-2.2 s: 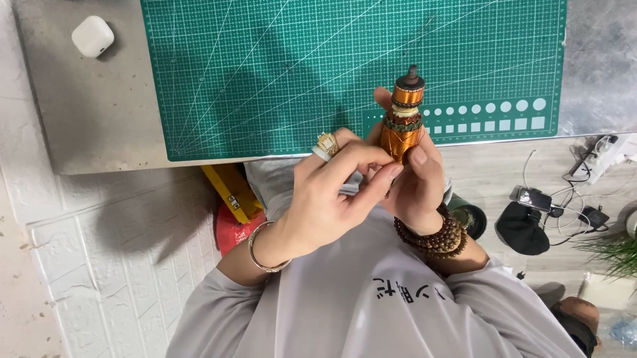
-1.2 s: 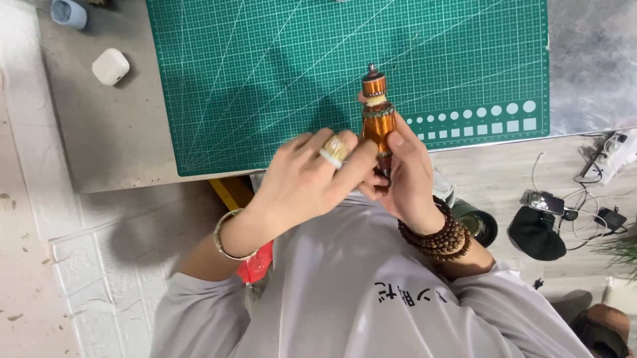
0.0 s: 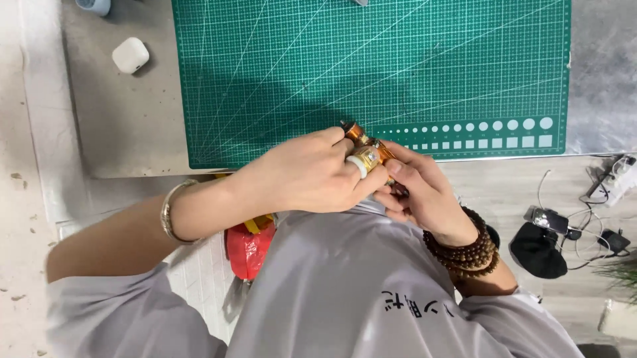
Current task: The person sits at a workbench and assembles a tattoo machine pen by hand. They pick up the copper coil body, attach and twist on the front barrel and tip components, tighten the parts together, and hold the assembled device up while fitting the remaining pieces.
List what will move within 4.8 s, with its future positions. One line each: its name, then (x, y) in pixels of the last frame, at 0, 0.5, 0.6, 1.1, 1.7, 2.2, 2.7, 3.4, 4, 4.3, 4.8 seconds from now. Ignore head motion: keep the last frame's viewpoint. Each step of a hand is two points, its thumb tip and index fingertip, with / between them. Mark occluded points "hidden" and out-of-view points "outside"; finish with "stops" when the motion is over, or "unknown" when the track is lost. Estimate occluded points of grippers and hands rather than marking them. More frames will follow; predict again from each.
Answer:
copper coil body with metal shaft: (374, 151) (376, 145) (382, 146) (395, 152) (411, 144) (414, 134) (408, 125) (405, 125) (400, 130) (401, 126) (391, 134)
left hand: (361, 167)/(374, 163) (364, 165)/(370, 159) (368, 153)/(367, 155) (370, 175)/(366, 168) (402, 172)/(405, 172) (401, 163)/(406, 164) (392, 157)/(396, 147) (409, 166)/(392, 146) (384, 147)/(376, 140) (391, 148)/(387, 144) (376, 144)/(378, 151)
right hand: (392, 161)/(364, 154) (391, 154)/(369, 157) (398, 147)/(375, 155) (425, 153)/(371, 142) (426, 161)/(386, 129) (429, 148)/(401, 114) (436, 125)/(380, 126) (429, 137)/(398, 98) (417, 149)/(406, 95) (409, 151)/(420, 92) (397, 159)/(412, 104)

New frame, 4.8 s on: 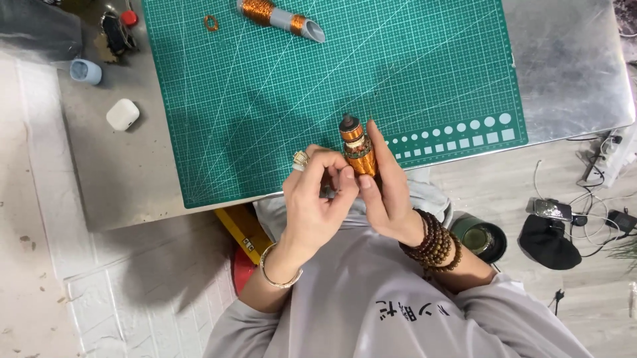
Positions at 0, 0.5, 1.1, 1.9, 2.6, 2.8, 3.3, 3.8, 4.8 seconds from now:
copper coil body with metal shaft: (358, 154) (363, 144) (363, 153) (360, 135) (262, 75) (272, 79) (286, 73) (278, 24) (312, 49)
left hand: (345, 165)/(348, 171) (334, 154)/(337, 156) (340, 159)/(340, 162) (342, 146)/(340, 150) (260, 71)/(265, 59) (267, 76)/(280, 62) (285, 73)/(296, 62) (281, 16)/(287, 2) (316, 51)/(328, 41)
right hand: (369, 175)/(373, 125) (366, 169)/(370, 117) (380, 182)/(379, 127) (367, 161)/(369, 110) outside outside outside outside outside

